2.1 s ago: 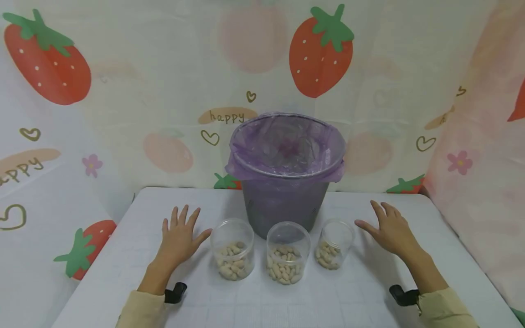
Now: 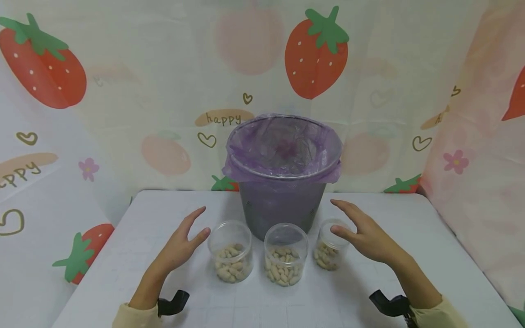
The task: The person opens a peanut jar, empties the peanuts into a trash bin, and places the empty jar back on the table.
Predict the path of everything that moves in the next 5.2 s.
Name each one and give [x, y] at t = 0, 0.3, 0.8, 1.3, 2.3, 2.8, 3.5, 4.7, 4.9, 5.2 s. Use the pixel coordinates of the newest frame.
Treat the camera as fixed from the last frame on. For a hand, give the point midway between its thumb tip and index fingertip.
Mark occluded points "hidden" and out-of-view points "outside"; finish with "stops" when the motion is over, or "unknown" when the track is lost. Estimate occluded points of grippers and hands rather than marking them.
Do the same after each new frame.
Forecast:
left hand: [209, 214] [212, 218] [214, 222] [216, 223] unknown
right hand: [323, 209] [314, 213] [304, 216] [289, 221] [255, 224] [242, 232] [236, 236] [233, 242] stops

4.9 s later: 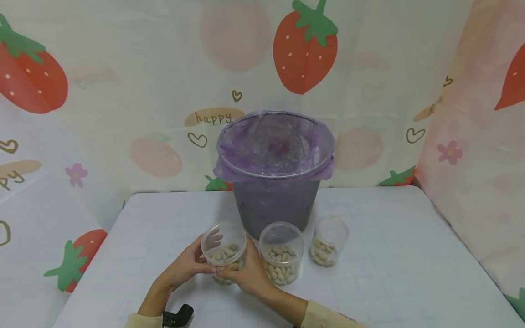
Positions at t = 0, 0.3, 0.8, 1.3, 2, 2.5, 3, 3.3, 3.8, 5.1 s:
clear plastic peanut jar: [225, 255] [225, 255] [225, 256] [225, 256] [223, 251] [217, 240] [218, 230] [226, 226] [250, 219] [274, 226]
clear plastic jar lid: [223, 242] [223, 243] [223, 243] [223, 242] [221, 237] [215, 225] [215, 214] [223, 208] [248, 200] [273, 207]
left hand: [219, 242] [219, 241] [219, 241] [219, 241] [217, 237] [210, 229] [211, 221] [218, 216] [242, 209] [263, 216]
right hand: [227, 244] [227, 245] [227, 246] [228, 245] [224, 239] [218, 232] [221, 223] [230, 219] [255, 212] [278, 217]

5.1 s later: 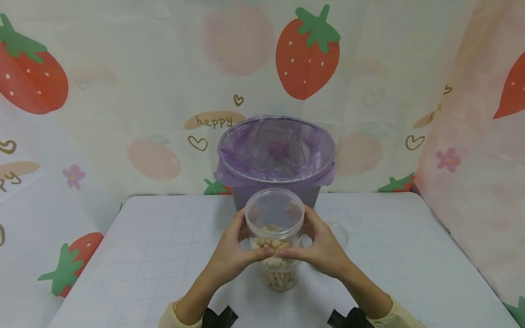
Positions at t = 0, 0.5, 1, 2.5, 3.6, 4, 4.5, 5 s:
clear plastic peanut jar: [275, 231] [273, 232] [272, 232] [273, 235] [278, 238] stops
clear plastic jar lid: [275, 211] [273, 212] [272, 213] [272, 214] [279, 219] [280, 220] stops
left hand: [264, 221] [263, 222] [263, 222] [262, 223] [270, 227] stops
right hand: [279, 222] [278, 223] [277, 223] [291, 215] [267, 216] [265, 219] stops

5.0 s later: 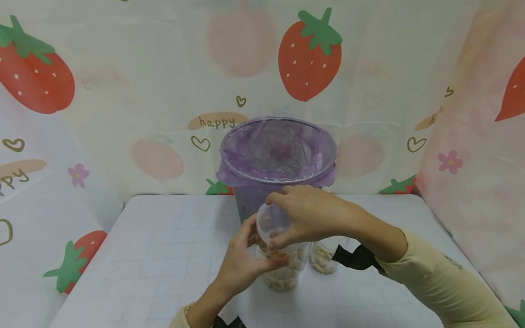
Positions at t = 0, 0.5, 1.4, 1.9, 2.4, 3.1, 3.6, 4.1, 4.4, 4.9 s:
right hand: [266, 220] [263, 219] [266, 229] [265, 234] [259, 221] [268, 233] [261, 231] [261, 218] stops

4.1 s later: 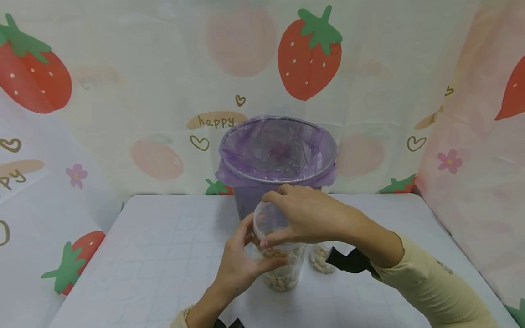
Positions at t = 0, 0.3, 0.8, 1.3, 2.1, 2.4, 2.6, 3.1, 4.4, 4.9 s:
clear plastic jar lid: [281, 222] [281, 222] [282, 222] [282, 222] [283, 222] [283, 222] [283, 222] [284, 222] [286, 217] [291, 205]
right hand: [261, 219] [263, 223] [262, 221] [264, 223] [268, 226] [268, 225] [268, 226] [269, 224] [270, 220] [274, 209]

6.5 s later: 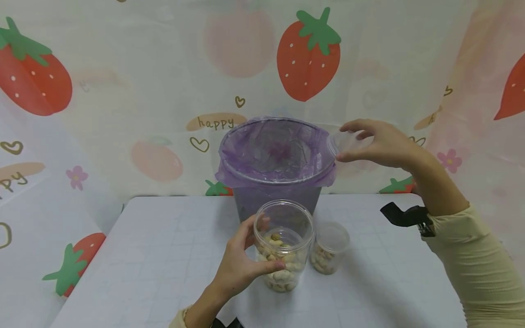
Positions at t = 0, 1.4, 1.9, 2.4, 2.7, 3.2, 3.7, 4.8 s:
clear plastic jar lid: [350, 144] [358, 169] [349, 186] [342, 199] [340, 205] [339, 210] stops
right hand: [330, 146] [338, 166] [332, 181] [327, 194] [324, 200] [323, 205] stops

